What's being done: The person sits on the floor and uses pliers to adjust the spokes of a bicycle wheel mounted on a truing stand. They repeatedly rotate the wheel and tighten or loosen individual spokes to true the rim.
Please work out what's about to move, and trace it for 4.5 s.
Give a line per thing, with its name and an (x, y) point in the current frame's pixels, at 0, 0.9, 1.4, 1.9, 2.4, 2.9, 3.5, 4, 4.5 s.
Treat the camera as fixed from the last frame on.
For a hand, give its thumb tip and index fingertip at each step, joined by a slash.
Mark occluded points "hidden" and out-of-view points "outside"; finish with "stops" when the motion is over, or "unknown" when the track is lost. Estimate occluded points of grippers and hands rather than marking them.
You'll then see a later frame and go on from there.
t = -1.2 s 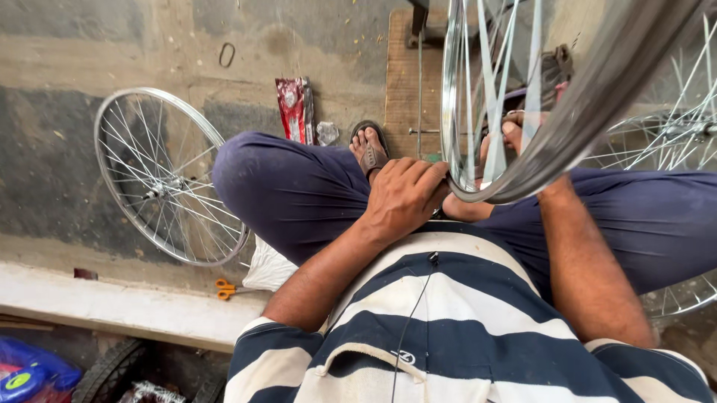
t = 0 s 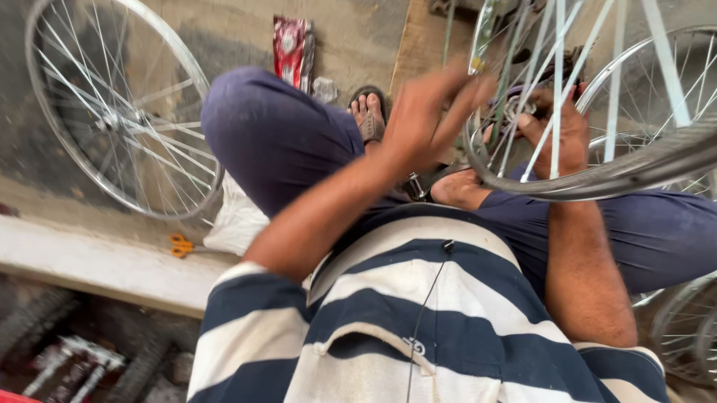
large silver spoked bicycle wheel: (599, 78) (606, 73) (621, 64) (655, 16) (624, 40) (622, 51) (660, 28) (643, 38) (637, 55)
small metal spoke wrench: (519, 110) (504, 109) hidden hidden hidden (509, 144) (514, 146) (511, 126) (508, 110)
left hand: (482, 108)/(480, 88) (494, 102)/(510, 87) (500, 108)/(495, 85) (505, 146)/(503, 121) (507, 150)/(515, 117) (504, 145)/(522, 131) (508, 161)/(528, 137) (525, 100)/(523, 89) (517, 88)/(509, 77)
right hand: (519, 114)/(521, 98) (489, 121)/(498, 106) (496, 143)/(506, 128) (496, 173)/(506, 168) (501, 169)/(514, 165) (505, 166)/(520, 159) (507, 174)/(521, 163) (508, 123)/(514, 107) (507, 130)/(509, 102)

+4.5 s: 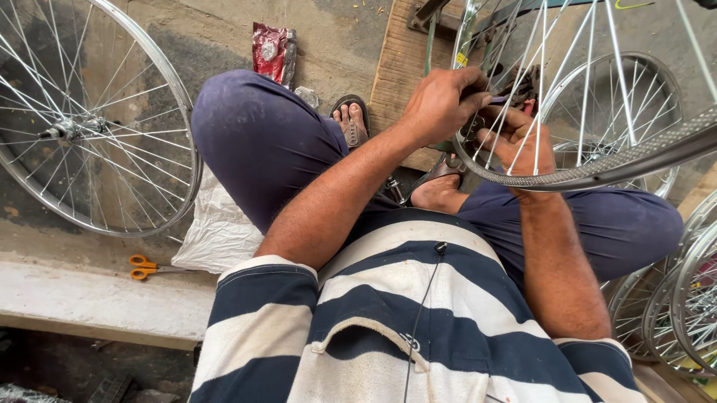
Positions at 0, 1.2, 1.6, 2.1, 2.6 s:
large silver spoked bicycle wheel: (588, 73) (618, 43) (607, 48) (597, 64) (587, 67)
small metal spoke wrench: (479, 118) hidden hidden (508, 151) (480, 112)
left hand: (488, 97)/(480, 88) (492, 145)/(486, 115) (491, 165)/(487, 137) (484, 78)/(483, 62) (489, 92)/(487, 79)
right hand: (479, 136)/(480, 111) (480, 171)/(486, 162) (501, 161)/(502, 145) (519, 156)/(516, 131) (482, 138)/(489, 113)

